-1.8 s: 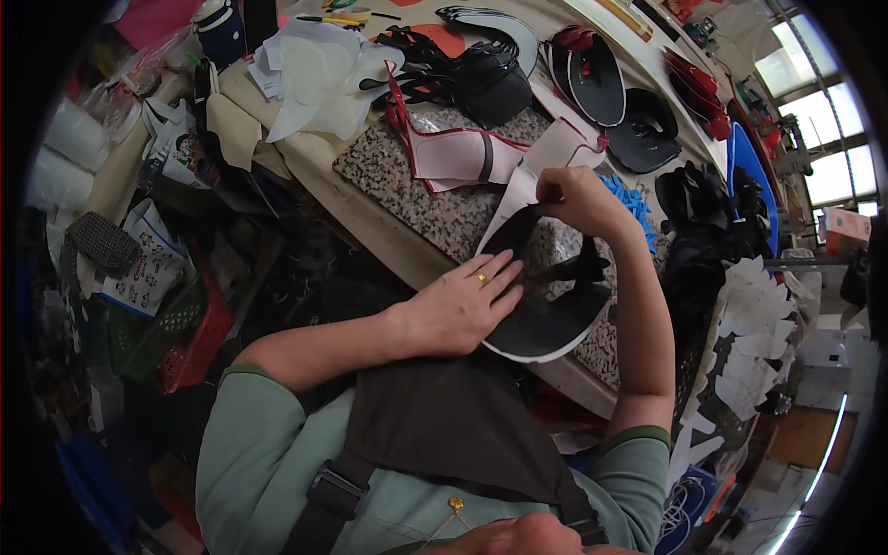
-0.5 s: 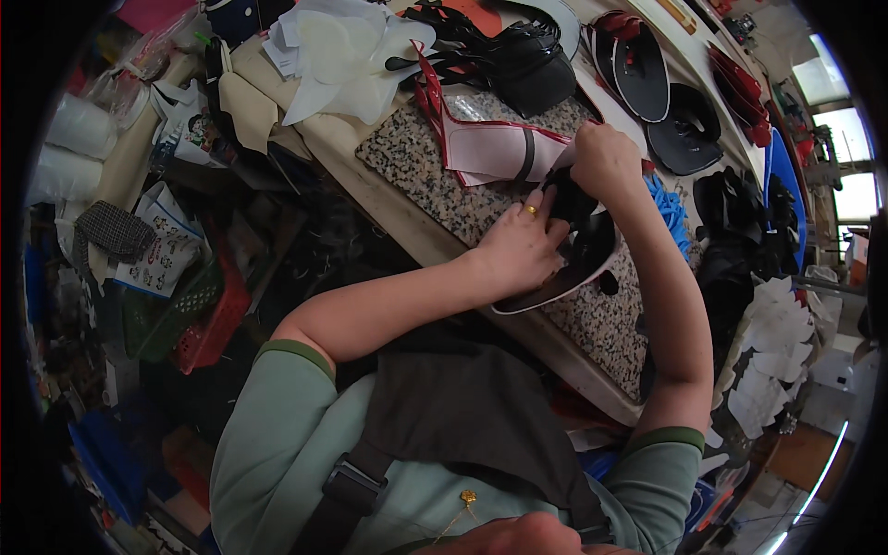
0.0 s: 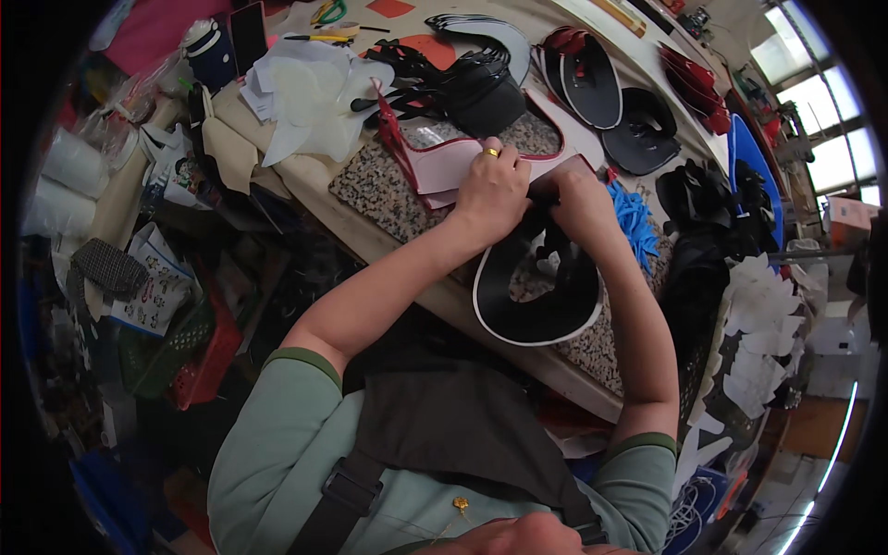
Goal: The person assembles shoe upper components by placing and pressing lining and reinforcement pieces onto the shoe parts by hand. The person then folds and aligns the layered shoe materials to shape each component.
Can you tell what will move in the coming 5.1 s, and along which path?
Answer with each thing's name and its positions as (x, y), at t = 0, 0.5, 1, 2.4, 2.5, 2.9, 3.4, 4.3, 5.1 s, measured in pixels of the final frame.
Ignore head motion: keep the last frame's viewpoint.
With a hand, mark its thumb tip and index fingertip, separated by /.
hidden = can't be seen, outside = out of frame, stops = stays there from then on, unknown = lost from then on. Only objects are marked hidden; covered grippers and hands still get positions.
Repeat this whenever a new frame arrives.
glossy red shoe upper with black lining: (538, 284) (558, 342) (564, 346) (568, 314) (573, 332) (599, 320) (556, 311) (542, 322) (538, 339)
left hand: (522, 184)/(519, 165) (513, 237)/(542, 228) (501, 319)/(533, 307) (526, 322)/(524, 295) (516, 332)/(514, 305) (528, 350)/(531, 318) (508, 334)/(516, 316) (508, 328)/(515, 302) (522, 333)/(520, 320)
right hand: (560, 203)/(554, 195) (586, 281)/(589, 263) (576, 304)/(587, 273) (547, 357)/(560, 338) (558, 380)/(563, 345) (584, 329)/(567, 299) (549, 336)/(547, 304) (551, 330)/(571, 325) (563, 309)/(568, 298)

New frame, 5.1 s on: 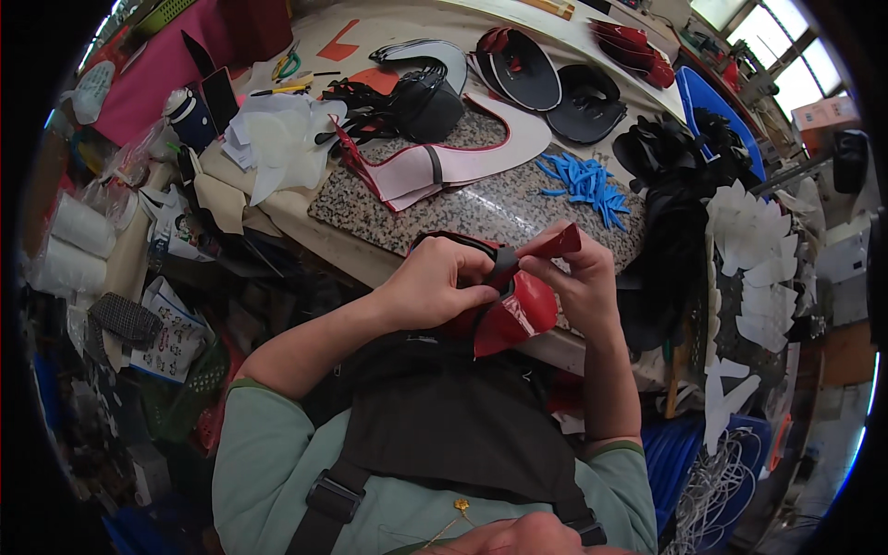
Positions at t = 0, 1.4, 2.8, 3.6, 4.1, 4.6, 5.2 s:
glossy red shoe upper with black lining: (506, 298) (512, 300) (491, 247) (504, 235) (522, 230) (501, 240) (494, 259)
left hand: (491, 297)/(488, 287) (513, 287)/(528, 267) (531, 187)/(523, 192) (458, 197)/(484, 184) (522, 245)/(533, 220) (497, 215)/(506, 215) (486, 189)/(492, 188)
right hand: (521, 264)/(523, 252) (535, 259)/(540, 244) (480, 243)/(484, 237) (552, 251)/(584, 226) (513, 280)/(530, 274) (501, 283)/(517, 282) (510, 308)/(527, 298)

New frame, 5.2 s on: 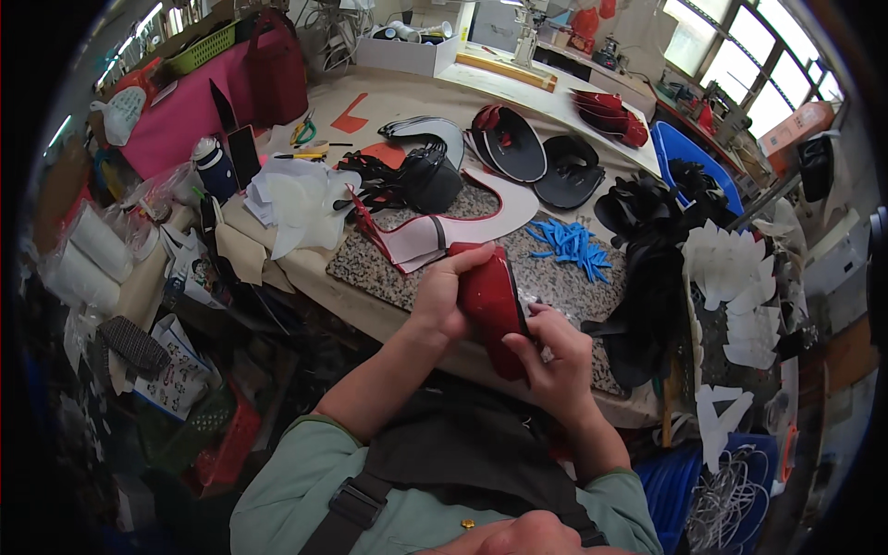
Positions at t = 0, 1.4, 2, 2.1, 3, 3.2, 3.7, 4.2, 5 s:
glossy red shoe upper with black lining: (493, 305) (535, 278) (539, 293) (544, 245) (523, 143) stops
white heel reinforcement piece: hidden hidden hidden hidden hidden hidden (714, 432) (711, 427) (731, 463)
left hand: (484, 246)/(489, 245) (477, 244)/(476, 246) (482, 228)/(479, 226) (483, 173)/(476, 166) (447, 260)/(434, 208) (426, 249)/(420, 202) (438, 239)/(447, 186) (651, 422)/(649, 418) (703, 420)/(700, 420)
right hand: (508, 339)/(521, 330) (463, 344)/(491, 282) (570, 296)/(576, 287) (584, 250)/(577, 252) (551, 169)/(570, 156) (530, 235)/(541, 213) (730, 428)/(738, 429) (709, 429)/(719, 428) (730, 460)/(739, 465)

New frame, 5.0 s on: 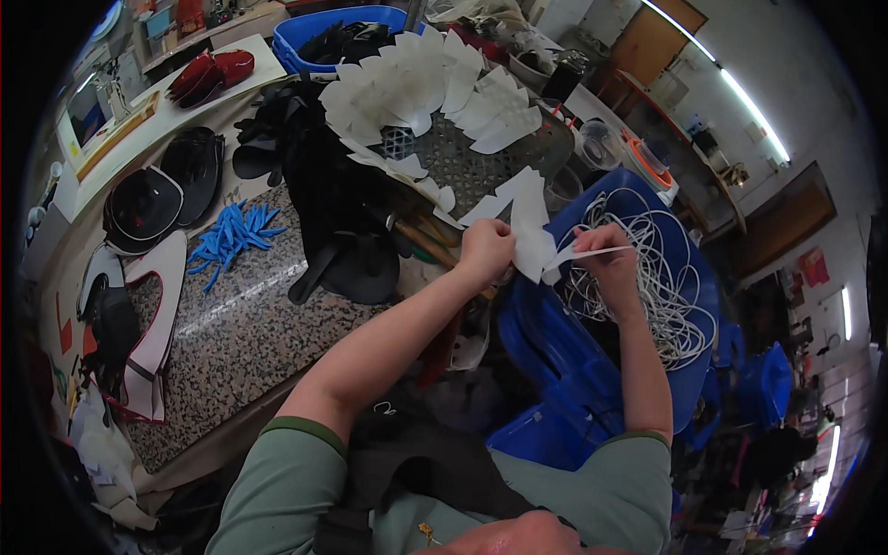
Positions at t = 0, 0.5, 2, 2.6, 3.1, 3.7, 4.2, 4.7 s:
white shoe upper with red trim: (162, 316) (162, 316) (179, 350) (194, 345) (198, 334) (186, 335) (192, 341) (187, 349)
white heel reinforcement piece: (583, 254) (526, 318) (238, 409) (247, 416) (246, 417) (215, 384) (226, 406) (228, 426)
left hand: (510, 235)/(509, 237) (407, 270)/(394, 266) (232, 439)/(221, 394) (235, 422)/(235, 397) (230, 413)/(237, 398) (179, 375)/(188, 363) (221, 404)/(213, 384) (224, 433)/(215, 407)
right hand: (578, 253)/(594, 249) (526, 309)/(527, 303) (234, 404)/(225, 381) (243, 388)/(240, 366) (226, 390)/(229, 371) (239, 402)/(253, 397) (236, 417)/(237, 404) (226, 313)/(222, 307)

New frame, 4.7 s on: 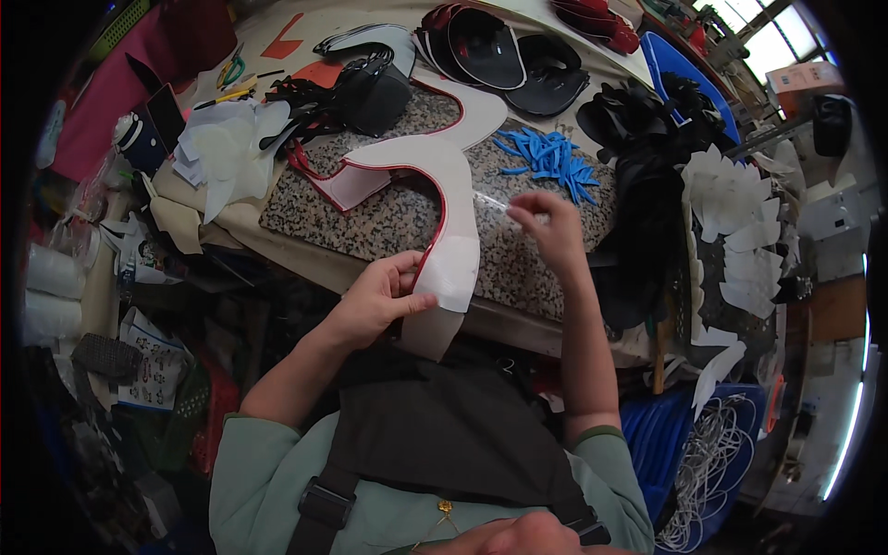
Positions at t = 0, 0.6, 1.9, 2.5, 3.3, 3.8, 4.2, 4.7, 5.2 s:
white shoe upper with red trim: (457, 194) (447, 197) (460, 208) (461, 207) (460, 197) (466, 199) (481, 197) (510, 208) (467, 200)
white heel reinforcement piece: (444, 291) (414, 304) (450, 326) (450, 321) (454, 298) (470, 285) (487, 286) (475, 288) (402, 41)
small blue strip: hidden (468, 266) (454, 300) (444, 310) (434, 285) (443, 282) (460, 271) (441, 288) (433, 38)
left hand: (438, 295)/(445, 264) (404, 305)/(412, 285) (431, 313)/(452, 293) (426, 329)/(449, 291) (421, 314)/(443, 272) (443, 293)/(440, 287) (469, 284)/(470, 274) (510, 244)/(519, 206) (437, 124)/(440, 122)
right hand: (514, 211)/(513, 202) (482, 260)/(477, 246) (439, 303)/(445, 265) (450, 298)/(456, 267) (478, 270)/(505, 251) (463, 297)/(471, 284) (476, 305)/(473, 307) (518, 306)/(483, 302) (526, 235)/(525, 224)

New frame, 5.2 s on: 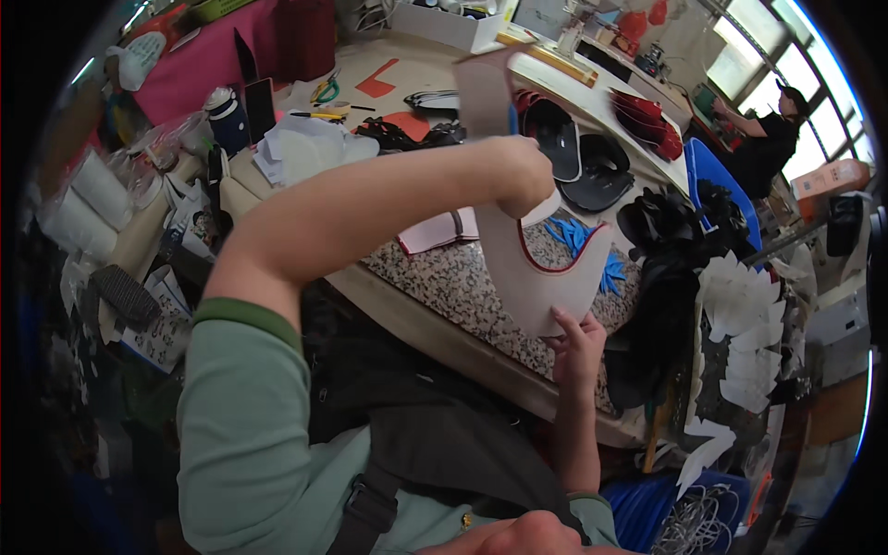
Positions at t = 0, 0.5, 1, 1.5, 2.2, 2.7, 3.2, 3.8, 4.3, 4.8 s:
white shoe upper with red trim: (513, 271) (489, 246) stops
white heel reinforcement piece: (488, 118) (512, 184) (514, 192) stops
small blue strip: (513, 122) (527, 187) (528, 197) stops
translucent white toe reinforcement piece: hidden (309, 191) (330, 194) (315, 48) (511, 287) (516, 283) (539, 309) stops
black lining piece: hidden hidden hidden hidden hidden hidden (634, 355) (643, 362) (675, 369) (782, 307)
left hand: (508, 200)/(509, 199) (399, 203)/(402, 187) (321, 221)/(320, 202) (306, 212)/(303, 194) (491, 258)/(486, 248) (480, 270)/(478, 252) (499, 372)/(525, 332) (442, 235)/(451, 222) (619, 374)/(632, 366) (616, 395)/(623, 384)
right hand: (560, 309)/(559, 300) (472, 294)/(488, 299) (343, 185)/(350, 187) (350, 35)/(365, 44) (529, 307)/(551, 290) (541, 300)/(569, 280) (636, 380)/(647, 381) (674, 359)/(679, 353) (688, 354)/(700, 347) (781, 278)/(786, 257)

